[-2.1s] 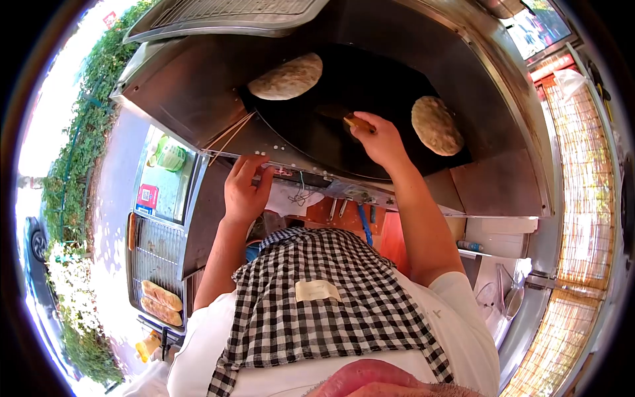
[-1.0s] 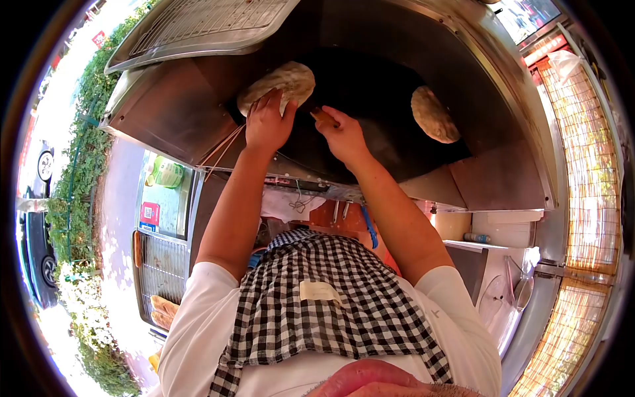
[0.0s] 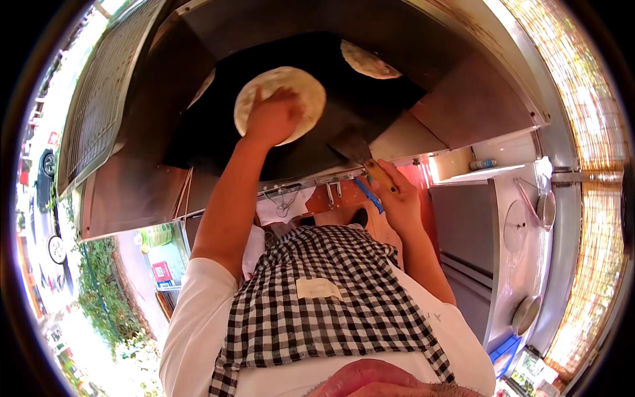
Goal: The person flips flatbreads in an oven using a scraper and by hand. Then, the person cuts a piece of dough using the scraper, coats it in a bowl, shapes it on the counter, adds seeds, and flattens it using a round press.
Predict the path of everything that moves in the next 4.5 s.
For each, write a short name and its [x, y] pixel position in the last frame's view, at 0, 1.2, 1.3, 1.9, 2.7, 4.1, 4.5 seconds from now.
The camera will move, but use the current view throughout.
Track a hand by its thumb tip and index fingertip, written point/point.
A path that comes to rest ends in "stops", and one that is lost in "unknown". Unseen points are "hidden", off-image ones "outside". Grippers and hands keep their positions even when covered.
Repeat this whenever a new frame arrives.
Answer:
metal scraper with wooden handle: [367, 163] [422, 172] [422, 172] [416, 176] [410, 170] [296, 156] [253, 150]
round flatbread: [280, 104] [360, 97] [361, 96] [364, 88] [364, 65] stops
left hand: [300, 110]/[297, 98] [357, 98]/[351, 90] [354, 99]/[348, 91] [348, 107]/[343, 100] [312, 119]/[304, 136] [229, 213]/[228, 212] [215, 225]/[213, 224]
right hand: [375, 183]/[379, 162] [426, 195]/[433, 176] [426, 196]/[432, 177] [421, 198]/[426, 179] [414, 194]/[419, 176] [309, 170]/[306, 146] [263, 160]/[260, 139]

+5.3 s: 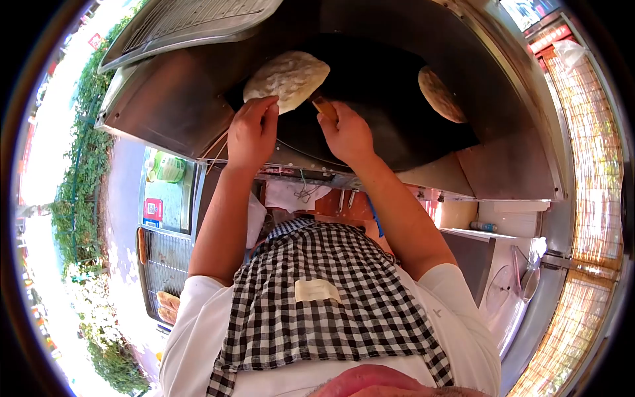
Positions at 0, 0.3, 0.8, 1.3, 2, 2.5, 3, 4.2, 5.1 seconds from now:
metal scraper with wooden handle: [319, 101] [326, 109] [398, 138] [432, 171] [439, 169] [436, 184] [440, 194] [432, 182] [422, 183]
round flatbread: [286, 81] [289, 84] [352, 97] [409, 120] [442, 124] [444, 120] [440, 114] [466, 110] [466, 110]
left hand: [276, 107]/[276, 99] [301, 78]/[292, 72] [379, 102]/[367, 104] [417, 120]/[412, 107] [421, 116]/[422, 110] [397, 116]/[399, 108] [414, 102]/[406, 85] [318, 151]/[320, 139] [326, 163]/[327, 151]
right hand: [320, 116]/[329, 107] [327, 123]/[335, 115] [396, 152]/[405, 142] [430, 185]/[437, 177] [437, 183]/[442, 176] [440, 203]/[441, 193] [440, 216]/[446, 207] [435, 203]/[437, 193] [427, 205]/[432, 192]

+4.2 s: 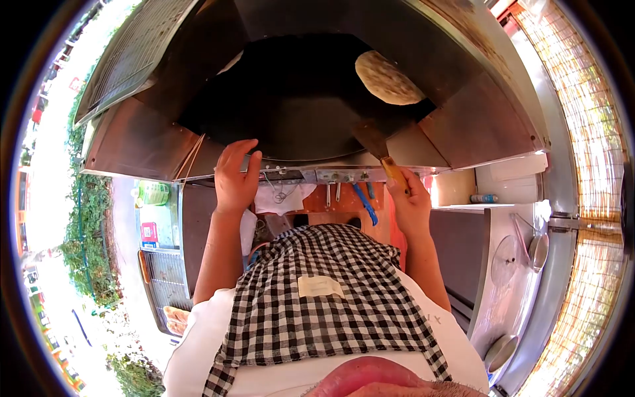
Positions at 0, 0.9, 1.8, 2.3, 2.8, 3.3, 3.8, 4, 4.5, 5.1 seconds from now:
metal scraper with wooden handle: [384, 159] [372, 162] [366, 168] [366, 170] [368, 169] [377, 168] [379, 167] [373, 165] [355, 164] [356, 167]
left hand: [256, 153]/[254, 142] [264, 163]/[262, 151] [258, 171]/[255, 160] [258, 174]/[255, 163] [260, 176]/[258, 165] [274, 173]/[272, 161] [283, 169]/[282, 158] [279, 169]/[278, 158] [260, 173]/[258, 163] [262, 172]/[260, 162]
right hand: [389, 180]/[394, 169] [381, 184]/[387, 170] [373, 189]/[380, 174] [374, 190]/[380, 175] [375, 190]/[381, 175] [385, 189]/[389, 174] [385, 186]/[391, 171] [381, 183]/[385, 168] [363, 181]/[369, 165] [365, 186]/[370, 170]

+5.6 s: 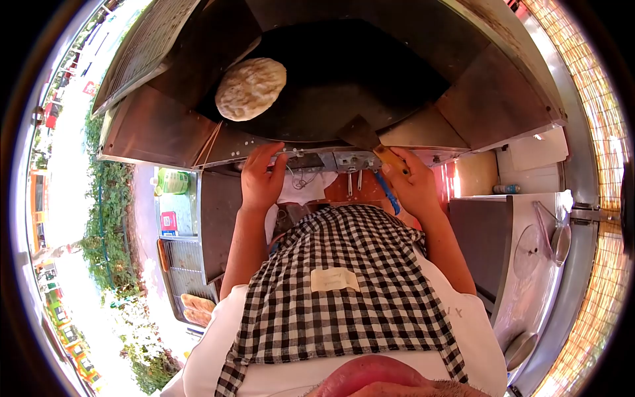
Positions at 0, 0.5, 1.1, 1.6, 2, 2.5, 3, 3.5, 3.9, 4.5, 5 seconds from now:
metal scraper with wooden handle: [377, 148] [376, 148] [380, 147] [388, 147] [412, 161] [426, 207] [486, 254] [513, 328] [506, 335] [500, 339] [509, 357]
left hand: [283, 155]/[281, 145] [286, 159]/[284, 149] [296, 159]/[295, 149] [311, 164]/[309, 154] [340, 167]/[341, 158] [352, 203]/[355, 197] [423, 226]/[428, 221] [475, 299]/[477, 294] [496, 290]/[498, 286] [514, 273]/[514, 269] [521, 300]/[522, 296]
right hand: [386, 167]/[391, 153] [386, 165]/[392, 150] [392, 165]/[397, 150] [400, 168]/[405, 153] [416, 184]/[425, 171] [424, 229]/[436, 217] [477, 271]/[487, 263] [506, 336]/[509, 332] [499, 342]/[499, 339] [496, 343]/[494, 343] [505, 361]/[503, 360]

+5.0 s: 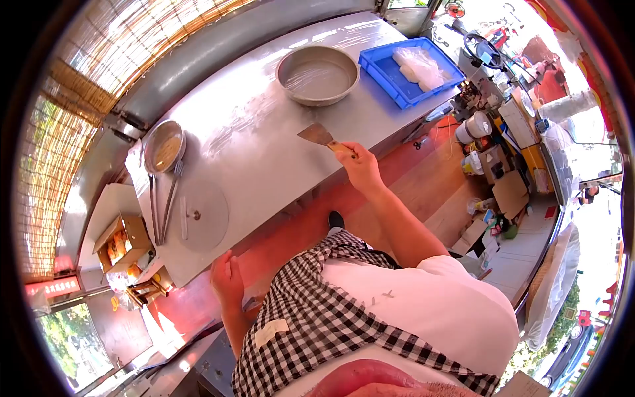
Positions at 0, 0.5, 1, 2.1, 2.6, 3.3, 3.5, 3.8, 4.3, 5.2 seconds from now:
metal scraper with wooden handle: [329, 143] [405, 80] [454, 79] [425, 48] [413, 46] [403, 57] [404, 59] [406, 59] [405, 59] [411, 51]
translucent plastic sheet: [420, 66] [420, 66] [420, 66] [420, 66] [420, 66] [422, 67] [419, 67] [415, 69] [431, 67] [433, 65]
left hand: [233, 258]/[229, 254] [279, 194]/[275, 190] [314, 146]/[312, 142] [405, 64]/[405, 70] [406, 50]/[412, 53] [407, 58]/[407, 62] [407, 59]/[407, 63] [410, 60]/[409, 63] [409, 60]/[409, 63] [405, 53]/[407, 58]
right hand: [337, 152]/[340, 146] [413, 93]/[411, 93] [459, 88]/[453, 89] [430, 54]/[431, 55] [431, 54]/[428, 53] [448, 60]/[449, 64] [445, 59]/[447, 62] [438, 66]/[439, 67] [465, 59]/[464, 59] [423, 54]/[420, 60]

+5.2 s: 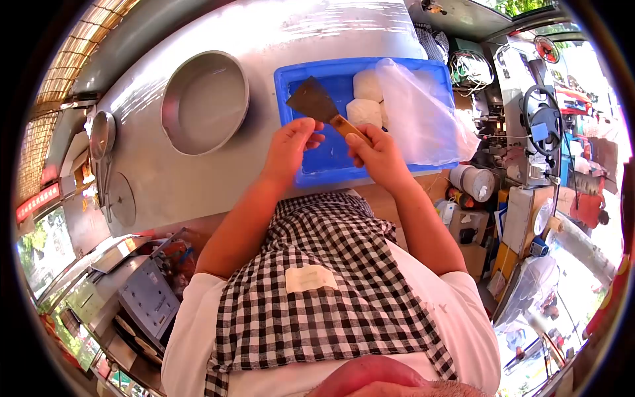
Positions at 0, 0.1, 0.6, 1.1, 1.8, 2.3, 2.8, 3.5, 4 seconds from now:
metal scraper with wooden handle: [331, 117] [326, 110] [224, 105] [224, 101] [409, 95] [395, 93] [419, 96] [446, 153] [411, 97]
dough ball: [364, 114] [364, 114] [364, 114] [364, 114] [364, 114] [368, 118] [368, 110] [370, 99] [369, 113]
left hand: [311, 120]/[320, 124] [275, 109]/[283, 109] [214, 113]/[210, 112] [214, 92]/[219, 98] [350, 103]/[349, 93] [372, 127]/[376, 108] [376, 128]/[381, 109] [379, 132]/[386, 113] [372, 124]/[377, 105]
right hand: [348, 135]/[346, 136] [340, 128]/[340, 128] [229, 104]/[236, 111] [231, 103]/[236, 101] [430, 103]/[425, 96] [405, 100]/[405, 90] [411, 105]/[414, 97] [443, 159]/[450, 149] [422, 109]/[427, 101]

